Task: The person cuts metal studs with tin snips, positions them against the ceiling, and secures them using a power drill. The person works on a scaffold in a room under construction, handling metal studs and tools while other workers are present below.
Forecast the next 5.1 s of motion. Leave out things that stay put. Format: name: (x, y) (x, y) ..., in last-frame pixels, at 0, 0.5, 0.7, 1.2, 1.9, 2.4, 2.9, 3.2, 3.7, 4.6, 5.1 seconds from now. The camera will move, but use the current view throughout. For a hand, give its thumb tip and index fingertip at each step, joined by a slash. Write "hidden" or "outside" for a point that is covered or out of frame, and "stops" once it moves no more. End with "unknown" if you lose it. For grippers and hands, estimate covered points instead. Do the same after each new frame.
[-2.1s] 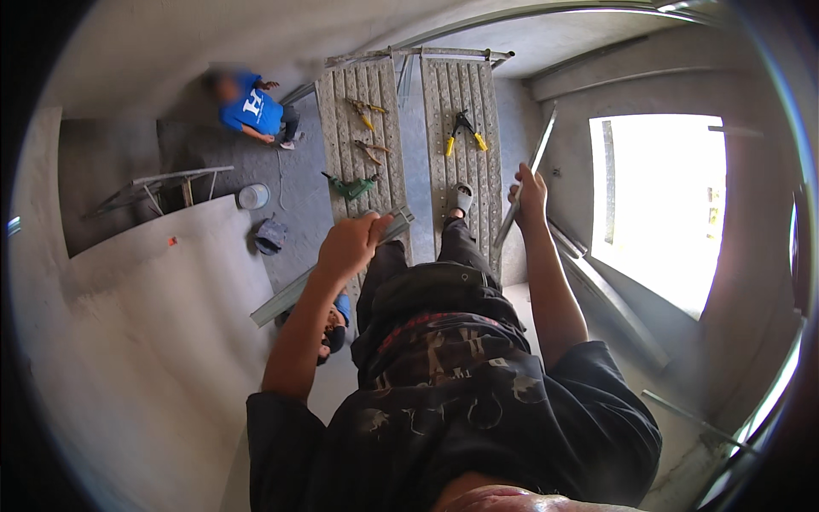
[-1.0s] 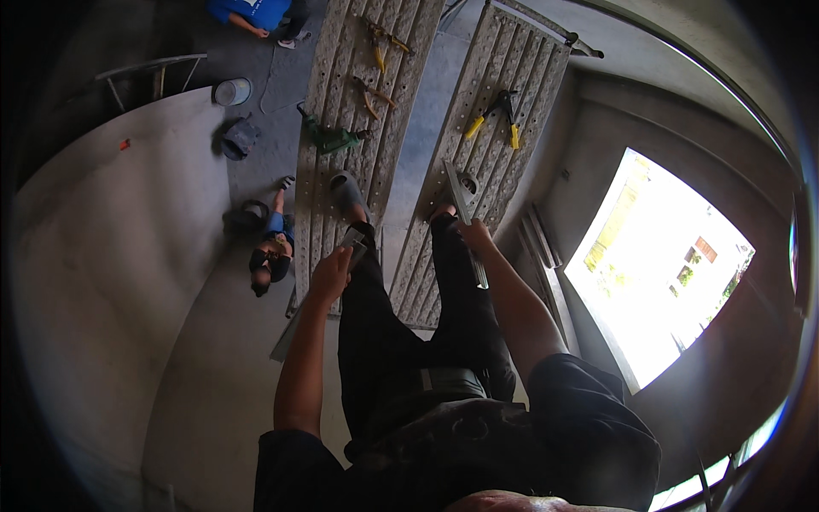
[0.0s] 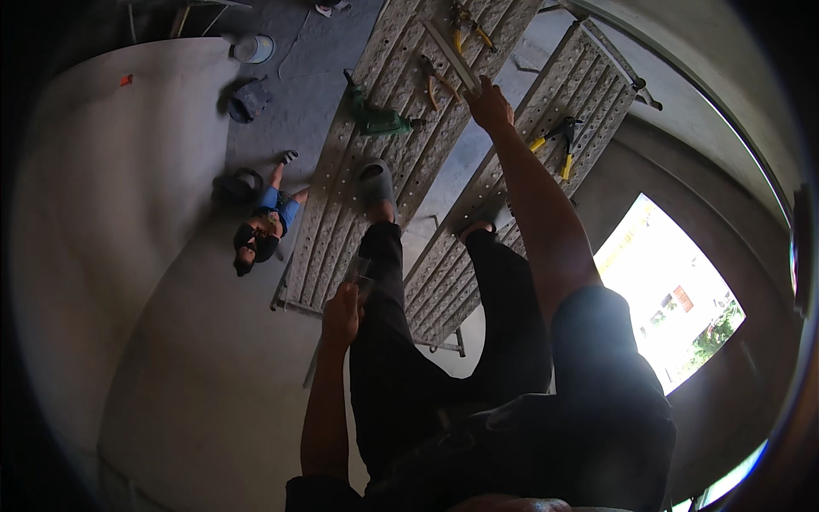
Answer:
short metal stud piece: (458, 64) (474, 81) stops
short metal stud piece: (338, 320) (323, 341) (311, 364) (239, 327) (198, 377) hidden hidden hidden hidden hidden hidden
short metal stud piece: (338, 320) (323, 341) (311, 364) (239, 327) (204, 375) hidden hidden hidden (703, 493) (701, 476) hidden
left hand: (356, 286)/(359, 295) (365, 303)/(361, 306) (352, 323)/(349, 325) (244, 315)/(238, 293) (164, 324)/(191, 324) unknown
right hand: (470, 98)/(486, 85) (489, 284)/(501, 270) (497, 272)/(500, 256) (611, 227)/(620, 188) (538, 329)/(538, 318) (652, 329)/(664, 266) unknown

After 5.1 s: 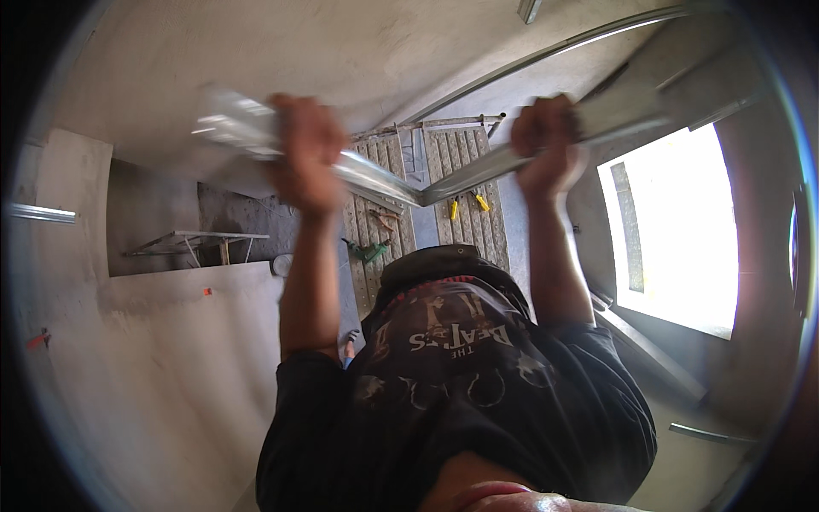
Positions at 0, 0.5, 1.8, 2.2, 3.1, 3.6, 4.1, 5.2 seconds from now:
short metal stud piece: (314, 151) (281, 172) (503, 134) (296, 161) (304, 185) (348, 143) (418, 179) (516, 221)
short metal stud piece: (544, 143) (569, 169) (586, 147) (603, 170) (589, 171) (521, 143) (499, 213) (531, 227)
left hand: (294, 106)/(300, 133) (188, 152)/(212, 171) (500, 134)/(479, 115) (179, 179)/(192, 186) (189, 200)/(205, 210) (312, 98)/(330, 126) (400, 162)/(408, 171) (374, 275)/(368, 284)
right hand: (559, 101)/(549, 130) (651, 127)/(645, 153) (573, 122)/(572, 136) (672, 161)/(667, 172) (651, 144)/(653, 154) (481, 151)/(489, 143) (466, 211)/(467, 189) (517, 234)/(528, 239)

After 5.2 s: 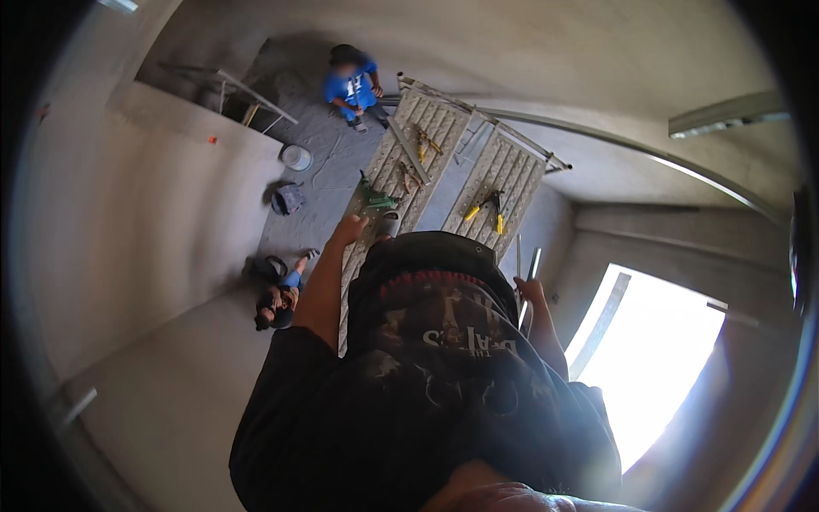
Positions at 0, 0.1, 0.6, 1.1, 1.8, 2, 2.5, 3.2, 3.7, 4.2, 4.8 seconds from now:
short metal stud piece: (520, 269) (517, 271) (478, 295) (492, 289) (513, 280) (516, 275) (503, 280) (479, 239) (479, 239) hidden hidden
short metal stud piece: (529, 284) (526, 287) (481, 314) (469, 321) (519, 300) (522, 294) (510, 279) (503, 302) (529, 291) (525, 274) (506, 296)
left hand: (371, 225)/(361, 229) (370, 211)/(359, 222) (335, 209)/(322, 216) (352, 189)/(339, 196) (351, 247)/(342, 255) (356, 255)/(349, 264) (372, 307)/(365, 309) (371, 319)/(365, 322) (377, 286)/(374, 284) (369, 241)/(363, 238) (347, 163)/(337, 160)
right hand: (513, 281)/(519, 291) (511, 275)/(513, 289) (468, 296)/(471, 311) (453, 313)/(455, 328) (504, 283)/(515, 289) (508, 276)/(520, 280) (497, 270)/(507, 272) (494, 277)/(499, 282) (518, 274)/(521, 278) (508, 275)/(509, 277) (480, 297)/(483, 295)

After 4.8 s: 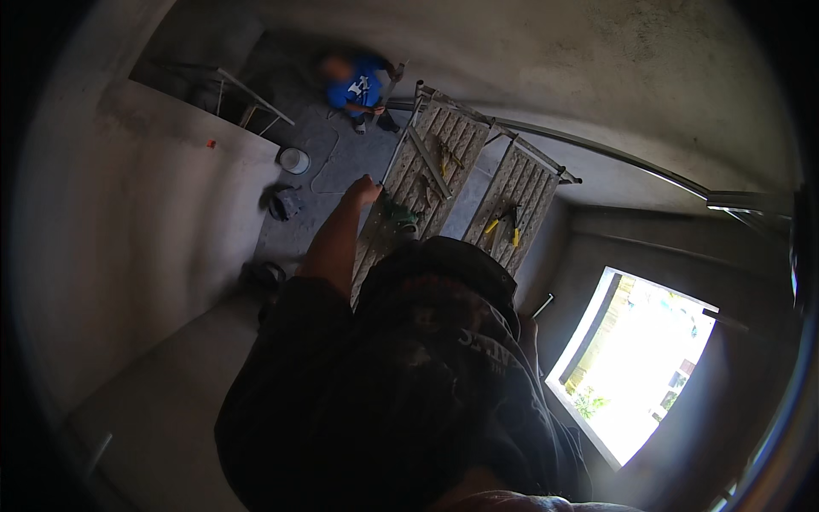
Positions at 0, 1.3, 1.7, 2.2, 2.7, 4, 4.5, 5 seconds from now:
short metal stud piece: (537, 311) (539, 306) (547, 329) (540, 342) (575, 314) (582, 283) (572, 277) (571, 282)
long metal stud with bent end: (383, 90) (383, 90) (369, 148) (387, 107) (430, 92) (539, 66) (531, 56) (528, 47)
left hand: (382, 187)/(367, 182) (381, 188)/(357, 187) (382, 155)/(373, 159) (404, 105)/(399, 108) (469, 63)/(439, 48) (568, 28)/(567, 21) (560, 7)/(561, 4) outside
right hand: (515, 313)/(516, 311) (525, 305)/(525, 307) (536, 320)/(535, 319) (530, 341)/(528, 342) (567, 308)/(563, 308) (573, 274)/(569, 278) (568, 263)/(564, 269) (567, 267)/(563, 274)

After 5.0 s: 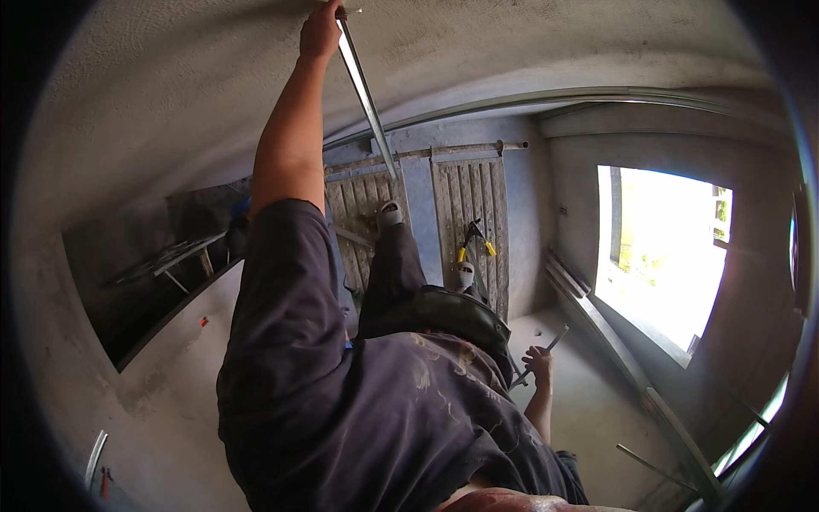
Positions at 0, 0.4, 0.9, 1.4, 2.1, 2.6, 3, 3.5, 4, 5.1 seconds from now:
short metal stud piece: (539, 357) (552, 345) (582, 294) (551, 289) (446, 446) (548, 419) (607, 291) (598, 340) (585, 344) (609, 330)
long metal stud with bent end: (366, 100) (368, 121) stops
long metal stud: (685, 445) (685, 445) (685, 445) (685, 445) (685, 445) (685, 445) (685, 445) (680, 475) (679, 483) (665, 438)
left hand: (336, 18)/(343, 5) (326, 53)/(298, 36) (396, 314)/(385, 311) (424, 372)/(434, 366) (451, 493)/(437, 493) (558, 490)/(568, 489) (630, 481)/(661, 445) (656, 410)/(662, 404) (659, 404)/(650, 413) (645, 451)/(645, 412)
right hand: (531, 347)/(531, 346) (541, 338)/(542, 338) (566, 308)/(568, 302) (534, 300)/(539, 289) (427, 461)/(425, 452) (504, 429)/(518, 412) (582, 350)/(578, 346) (568, 342)/(569, 335) (565, 334)/(571, 327) (567, 320)/(568, 306)

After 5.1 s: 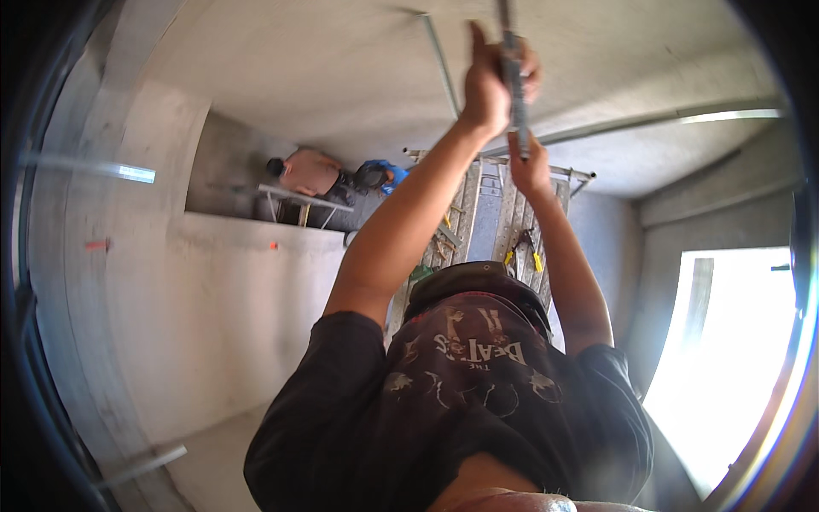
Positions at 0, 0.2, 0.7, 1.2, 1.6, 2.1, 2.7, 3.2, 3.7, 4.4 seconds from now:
short metal stud piece: (517, 96) (524, 93) (508, 107) (513, 91) (511, 103) (528, 79) (562, 109) (559, 139) (556, 157) (556, 157)
long metal stud: (507, 32) (505, 19) (489, 16) (499, 13) (490, 16) (520, 44) (592, 15) (619, 6) (629, 90) (629, 90)
left hand: (453, 26)/(515, 74) (461, 24)/(503, 79) (471, 31)/(502, 80) (519, 55)/(528, 84) (499, 30)/(520, 79) (504, 19)/(518, 69) (539, 42)/(549, 71) (472, 129)/(479, 127) (406, 305)/(404, 308) (378, 296)/(376, 299)
right hand: (509, 140)/(512, 130) (502, 140)/(503, 131) (517, 144)/(504, 116) (522, 111)/(541, 52) (495, 146)/(513, 102) (503, 116)/(512, 88) (522, 120)/(523, 104) (520, 96)/(524, 89) (595, 112)/(607, 85) (478, 328)/(491, 325)

